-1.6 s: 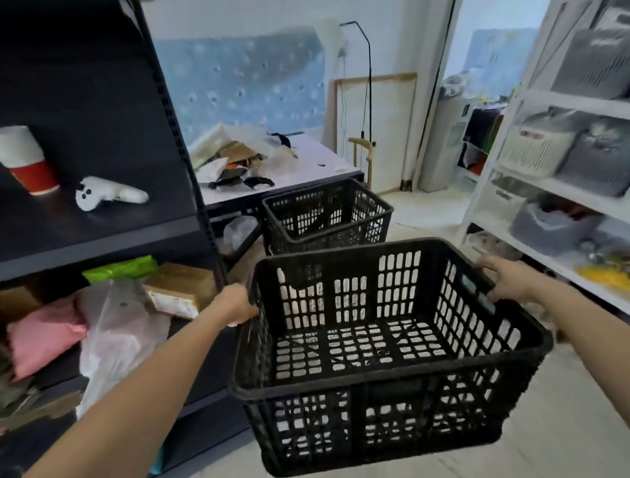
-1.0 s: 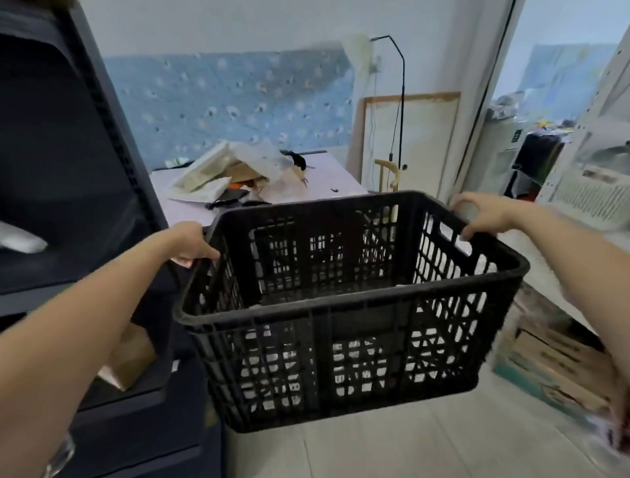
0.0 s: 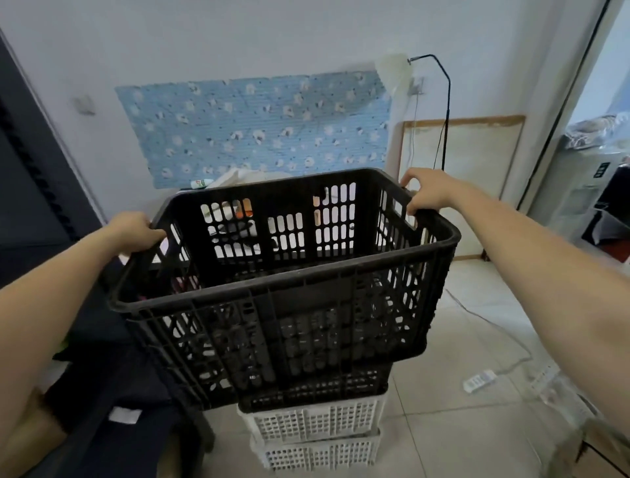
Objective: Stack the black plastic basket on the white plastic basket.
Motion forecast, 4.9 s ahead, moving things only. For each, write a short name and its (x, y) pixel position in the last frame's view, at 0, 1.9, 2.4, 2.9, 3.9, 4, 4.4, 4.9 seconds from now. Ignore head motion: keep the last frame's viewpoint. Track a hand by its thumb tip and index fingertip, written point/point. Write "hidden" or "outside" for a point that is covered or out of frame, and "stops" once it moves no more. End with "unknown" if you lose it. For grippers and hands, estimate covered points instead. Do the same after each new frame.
black plastic basket: (293, 286) (301, 276) (308, 279) (313, 282) (317, 286) (303, 295) stops
right hand: (407, 213)/(400, 187) (406, 336)/(406, 312) (374, 341)/(397, 315) (372, 343)/(394, 317) (376, 349)/(396, 319) (374, 351)/(398, 323) (375, 401)/(387, 370) (366, 397)/(381, 373)

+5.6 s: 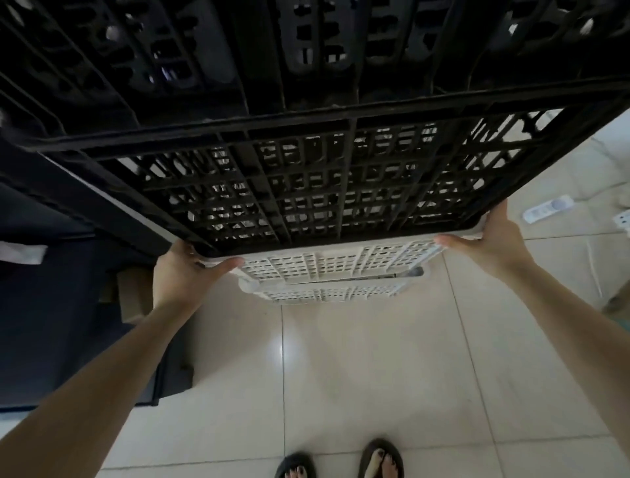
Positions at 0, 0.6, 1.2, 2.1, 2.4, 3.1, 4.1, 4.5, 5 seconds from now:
left hand: (242, 259)/(208, 246) (242, 259)/(214, 247) (240, 271)/(207, 248) (281, 296)/(249, 270) (285, 293)/(242, 265) (285, 291)/(243, 269) (285, 294)/(248, 270) (276, 293)/(241, 266) (162, 193)/outside
right hand: (436, 238)/(477, 188) (436, 238)/(476, 199) (440, 254)/(480, 217) (400, 284)/(418, 266) (398, 284)/(419, 260) (398, 287)/(423, 266) (400, 282)/(423, 273) (406, 283)/(423, 276) (517, 220)/outside

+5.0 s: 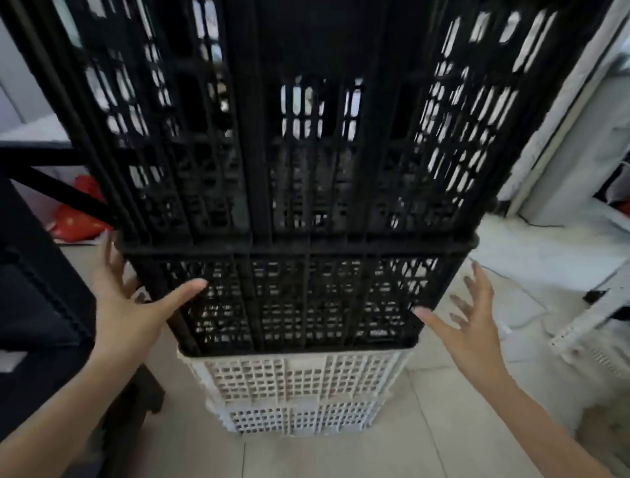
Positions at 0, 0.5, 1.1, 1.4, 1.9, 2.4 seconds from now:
black plastic basket: (300, 113) (310, 100) (312, 97) (308, 87) (302, 80) (301, 76)
left hand: (197, 286)/(122, 229) (186, 244)/(149, 227) (195, 233)/(143, 219) (202, 215)/(150, 203) (204, 200)/(162, 186) (209, 193)/(173, 182)
right hand: (419, 313)/(472, 262) (430, 239)/(468, 229) (423, 230)/(462, 210) (413, 216)/(449, 195) (395, 193)/(428, 178) (393, 190)/(420, 179)

